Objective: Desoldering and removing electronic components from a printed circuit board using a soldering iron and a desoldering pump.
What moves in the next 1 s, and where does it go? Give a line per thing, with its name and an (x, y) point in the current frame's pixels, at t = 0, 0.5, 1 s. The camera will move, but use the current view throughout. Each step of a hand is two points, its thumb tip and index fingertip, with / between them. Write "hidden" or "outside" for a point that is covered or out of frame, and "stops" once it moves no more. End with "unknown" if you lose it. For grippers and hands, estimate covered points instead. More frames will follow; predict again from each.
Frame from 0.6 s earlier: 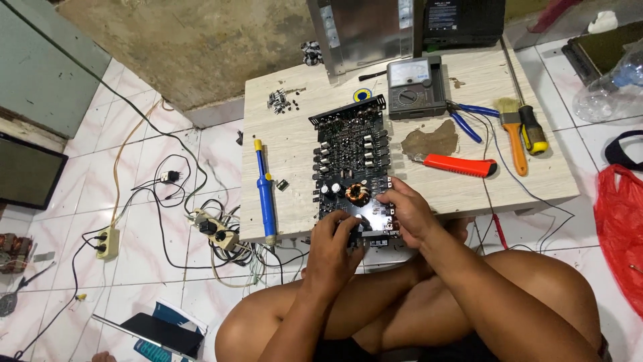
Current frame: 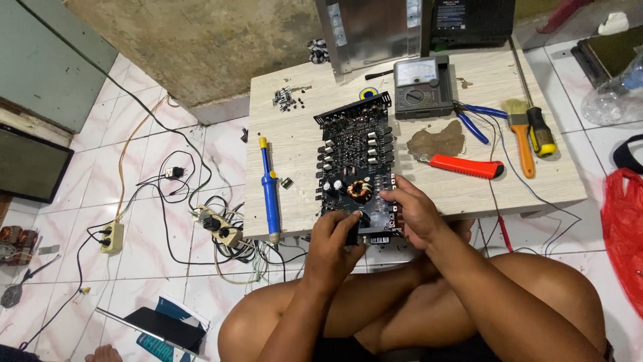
printed circuit board: (358, 168) (312, 153) (348, 174)
left hand: (360, 236)/(361, 213) (304, 223)/(290, 209) (267, 215)/(280, 210)
right hand: (388, 196)/(383, 179) (396, 173)/(373, 166) (439, 137)/(435, 124)

